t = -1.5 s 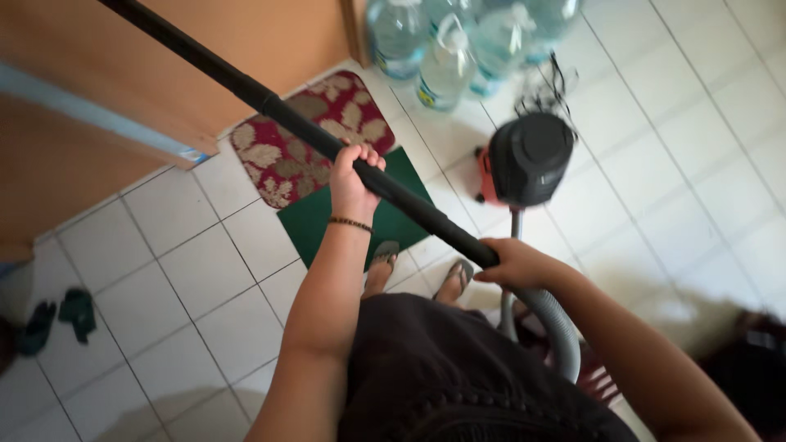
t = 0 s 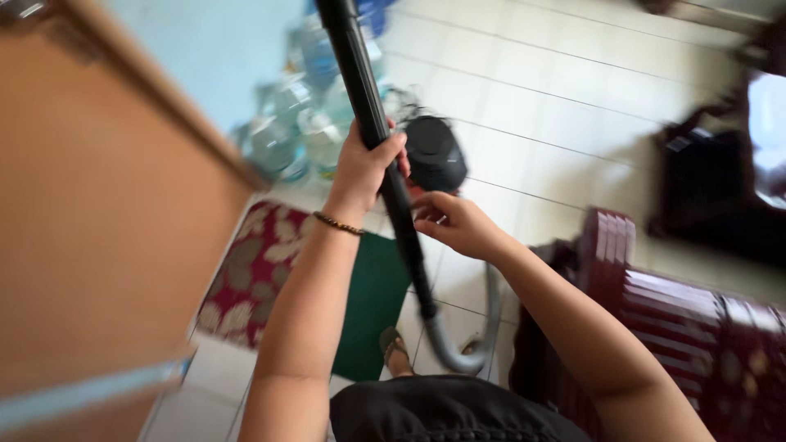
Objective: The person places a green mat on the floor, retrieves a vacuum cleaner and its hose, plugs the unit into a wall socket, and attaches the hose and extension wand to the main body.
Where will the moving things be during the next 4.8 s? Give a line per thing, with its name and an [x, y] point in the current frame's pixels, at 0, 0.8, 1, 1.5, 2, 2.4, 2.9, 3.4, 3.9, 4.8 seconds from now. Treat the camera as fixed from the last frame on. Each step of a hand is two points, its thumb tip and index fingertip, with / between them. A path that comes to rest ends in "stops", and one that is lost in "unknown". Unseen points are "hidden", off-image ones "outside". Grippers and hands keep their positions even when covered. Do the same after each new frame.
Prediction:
black extension wand: [341, 37] outside outside [609, 387] [595, 395] [594, 399] [657, 405] [585, 361] [592, 355] hidden
grey vacuum hose with black handle tube: [421, 289] [491, 335] [455, 324] [487, 342] [478, 347] [493, 354] [482, 361] [458, 366] [492, 363] [489, 321]
left hand: [401, 140]/[391, 130] [486, 352]/[489, 339] [467, 336]/[467, 324] [474, 297]/[474, 287] [472, 311]/[473, 300] [481, 312]/[481, 300] [468, 328]/[470, 317] [443, 342]/[444, 327] [482, 345]/[481, 334] [342, 255]/[335, 246]
right hand: [423, 225]/[420, 204] [672, 339]/[688, 335] outside [588, 403]/[606, 414] [562, 394]/[579, 413] [569, 395]/[576, 414] [621, 404]/[634, 416] [581, 383]/[591, 386] [586, 374]/[604, 378] [482, 349]/[465, 318]

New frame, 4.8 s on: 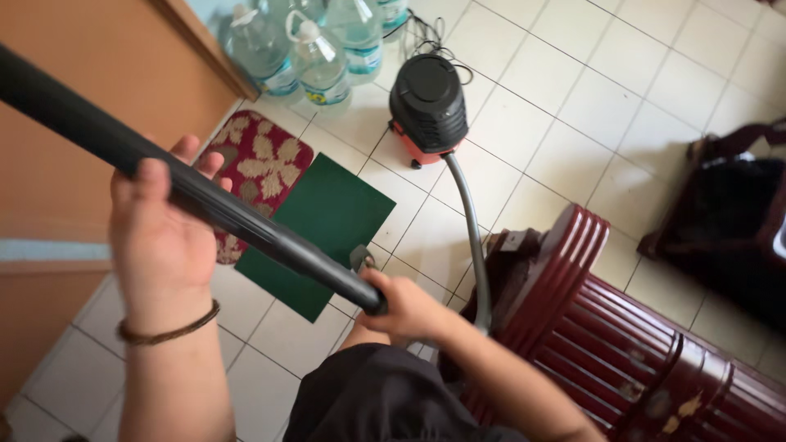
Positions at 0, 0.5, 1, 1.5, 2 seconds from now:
grey vacuum hose with black handle tube: [366, 296] [415, 175] [531, 97] [526, 116] [528, 117]
left hand: [162, 170]/[168, 159] [315, 208]/[335, 208] [397, 124]/[394, 124] [418, 74]/[415, 61] [435, 81]/[433, 78]
right hand: [364, 322]/[362, 285] [367, 179]/[347, 159] [513, 86]/[514, 81] [520, 116]/[522, 115] [522, 117]/[527, 118]

